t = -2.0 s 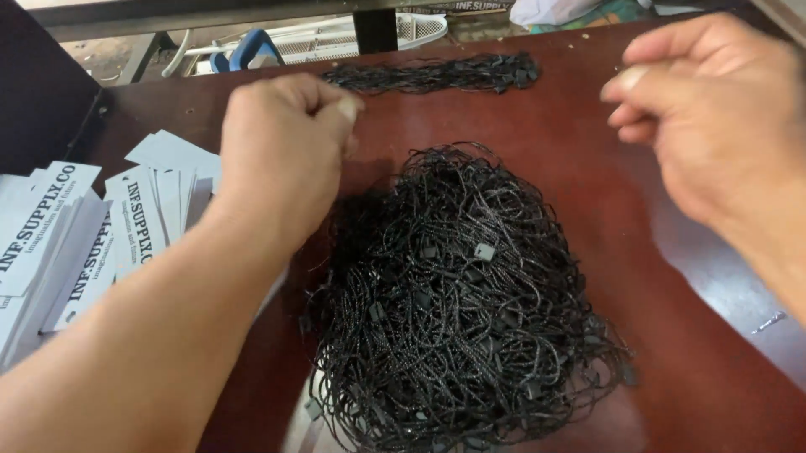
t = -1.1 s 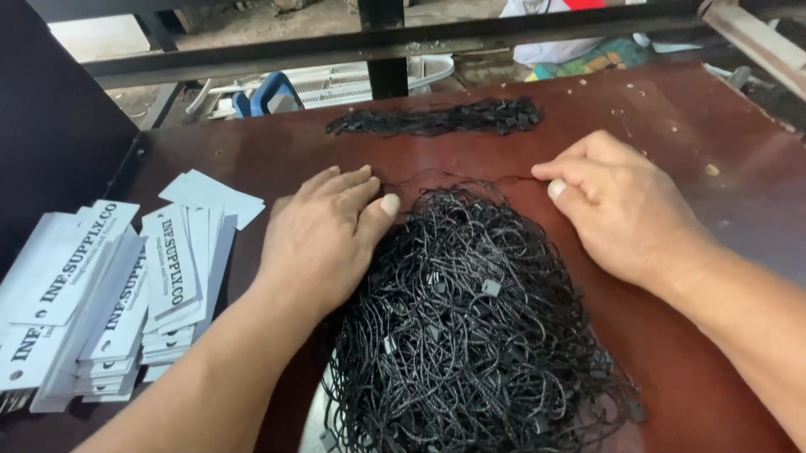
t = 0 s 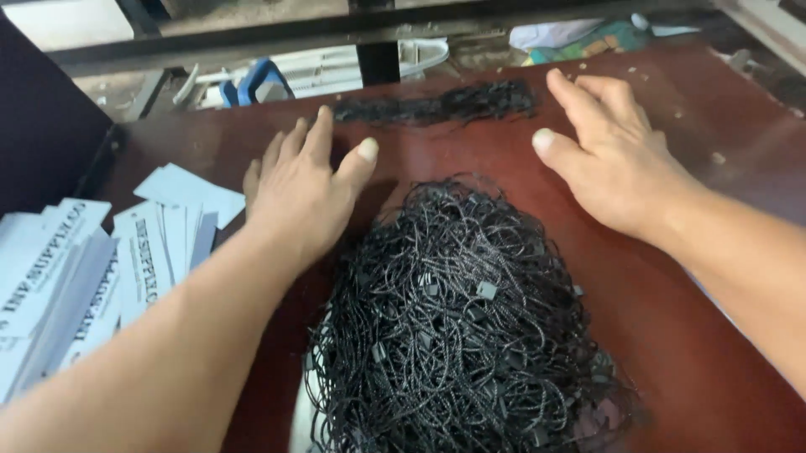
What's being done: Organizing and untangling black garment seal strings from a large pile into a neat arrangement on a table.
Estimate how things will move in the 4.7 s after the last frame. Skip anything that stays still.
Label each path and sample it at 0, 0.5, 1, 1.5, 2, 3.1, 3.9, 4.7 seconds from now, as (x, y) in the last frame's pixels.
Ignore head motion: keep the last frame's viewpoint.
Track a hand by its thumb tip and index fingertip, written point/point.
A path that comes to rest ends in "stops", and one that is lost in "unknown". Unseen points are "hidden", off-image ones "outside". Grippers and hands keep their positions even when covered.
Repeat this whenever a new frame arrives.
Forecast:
black seal string: hidden hidden (557, 223) (565, 223) (559, 100) (441, 168) (448, 169) (437, 145)
left hand: (365, 145)/(325, 111) (389, 265)/(378, 213) (387, 266)/(380, 223) (433, 248)/(417, 171) (501, 159)/(498, 184) (341, 176)/(350, 173) (382, 207)/(361, 177) (391, 171)/(356, 151)
right hand: (544, 134)/(556, 77) (567, 266)/(538, 222) (585, 242)/(591, 239) (602, 184)/(597, 168) outside/(689, 0) (554, 151)/(536, 156) (557, 179)/(534, 156) (528, 166)/(519, 130)

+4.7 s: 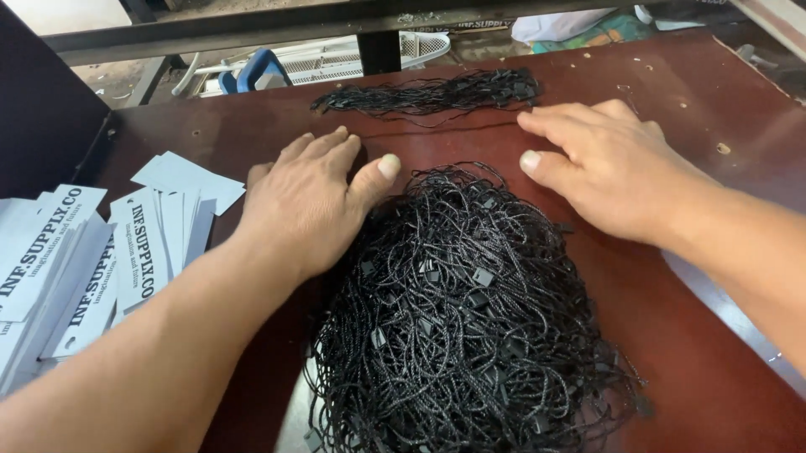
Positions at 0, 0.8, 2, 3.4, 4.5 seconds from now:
black seal string: (438, 131) (429, 110) (429, 110) hidden hidden
black seal string: hidden hidden hidden (573, 269) (519, 155)
left hand: (391, 156)/(355, 137) (373, 140)/(337, 109) (384, 228)/(364, 199) (457, 193)/(415, 132) (555, 193)/(521, 207)
right hand: (531, 153)/(522, 118) (562, 136)/(555, 97) (572, 245)/(542, 225) (594, 259)/(608, 275) (536, 116)/(540, 92)

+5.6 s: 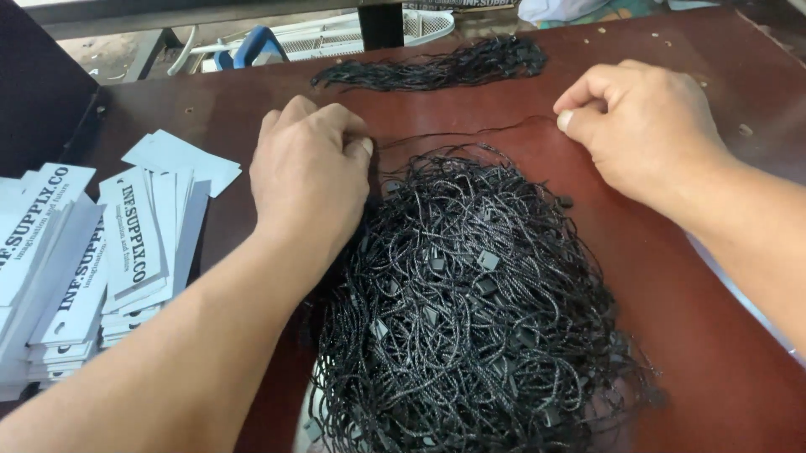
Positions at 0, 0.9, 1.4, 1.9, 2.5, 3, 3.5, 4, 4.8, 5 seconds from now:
black seal string: (463, 133) (455, 100) (451, 96) (443, 93) (443, 93) (443, 93) (443, 93) (443, 93) hidden hidden
black seal string: hidden hidden hidden hidden (535, 174) (545, 175) (538, 166) (555, 170) (567, 129) (588, 125)
left hand: (358, 140)/(368, 142) (423, 127)/(371, 95) (428, 122)/(375, 90) (368, 88)/(346, 67) (471, 183)/(447, 128) (501, 230)/(486, 196) (523, 215)/(502, 181) (562, 205)/(557, 116) (568, 160)/(568, 171) (583, 123)/(559, 158)
right hand: (568, 116)/(561, 117) (530, 128)/(537, 92) (523, 117)/(529, 81) (560, 137)/(540, 109) (555, 164)/(536, 166) (573, 163)/(553, 167) (560, 150)/(531, 149) (541, 174)/(536, 151) (582, 98)/(572, 72) (604, 95)/(582, 91)

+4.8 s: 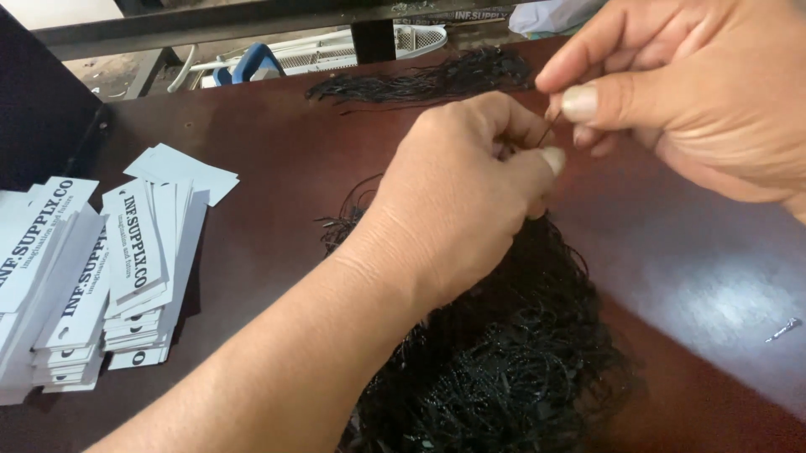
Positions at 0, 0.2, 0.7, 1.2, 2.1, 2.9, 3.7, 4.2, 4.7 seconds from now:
black seal string: (545, 133) (564, 129) (445, 136) (450, 133) (437, 102) (437, 102) hidden hidden hidden
black seal string: hidden hidden hidden hidden hidden (524, 180) (547, 79) (451, 121) (463, 135)
left hand: (547, 161)/(548, 172) (555, 127)/(535, 159) (344, 141)/(355, 154) (392, 166)/(376, 147) (371, 125)/(363, 103) (402, 200)/(401, 176) (484, 124)/(481, 149) (339, 134)/(353, 146) (374, 147)/(356, 124)
right hand: (560, 105)/(550, 81) (582, 101)/(562, 99) (545, 121)/(536, 126) (534, 148)/(527, 120) (537, 159)/(503, 137) (551, 189)/(542, 188) (623, 22)/(627, 17) (559, 105)/(556, 102) (571, 123)/(553, 111)

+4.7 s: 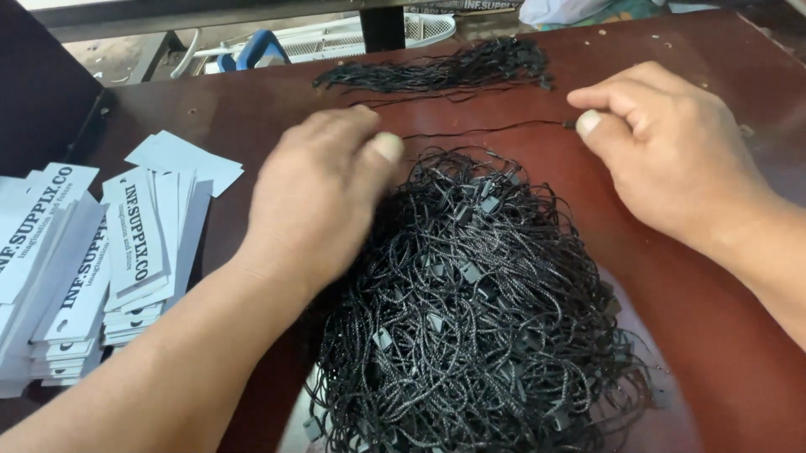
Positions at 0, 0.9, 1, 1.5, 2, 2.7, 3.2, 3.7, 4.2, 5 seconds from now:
black seal string: (485, 130) (457, 99) (448, 96) (448, 96) (448, 96) hidden hidden hidden hidden hidden
black seal string: hidden hidden hidden (556, 199) (539, 173) (537, 157) (550, 146) (532, 91) (475, 139) (469, 127)
left hand: (389, 140)/(370, 115) (435, 133)/(380, 104) (403, 113)/(373, 87) (426, 211)/(415, 197) (426, 208)/(417, 193) (470, 108)/(438, 59) (550, 118)/(486, 58) (434, 71)/(453, 82) (362, 144)/(368, 154) (411, 149)/(365, 126)
right hand: (597, 120)/(576, 106) (533, 126)/(533, 94) (559, 124)/(552, 85) (567, 190)/(539, 182) (589, 170)/(589, 183) (544, 129)/(524, 104) (535, 83)/(526, 80) (610, 115)/(609, 116) (587, 127)/(577, 129) (583, 142)/(573, 113)

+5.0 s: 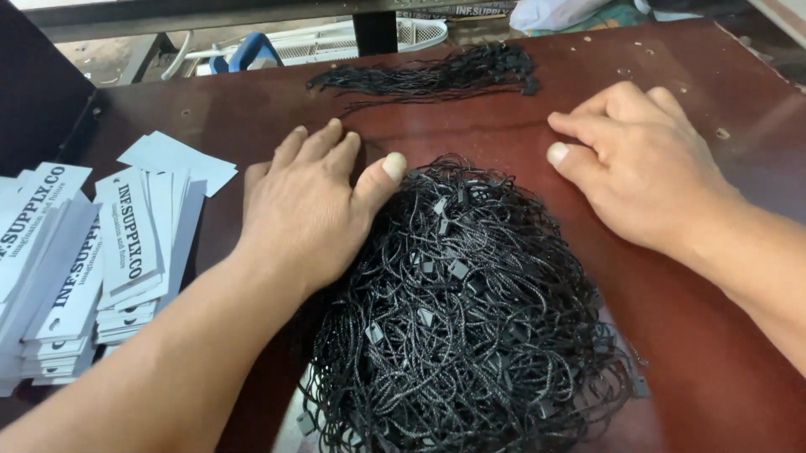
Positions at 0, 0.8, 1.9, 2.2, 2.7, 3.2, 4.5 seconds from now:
black seal string: (453, 133) (435, 111) (428, 111) stops
black seal string: hidden hidden (507, 151) (518, 132) (486, 87) (435, 157) (427, 140)
left hand: (397, 156)/(352, 133) (388, 126)/(338, 109) (508, 179)/(507, 206) (531, 172)/(531, 192) (367, 87)/(381, 103) (321, 163)/(335, 176) (361, 167)/(329, 150)
right hand: (562, 147)/(552, 120) (522, 129)/(530, 100) (548, 100)/(545, 98) (552, 66)/(552, 61) (612, 76)/(614, 67) (541, 140)/(537, 143) (526, 164)/(523, 124)

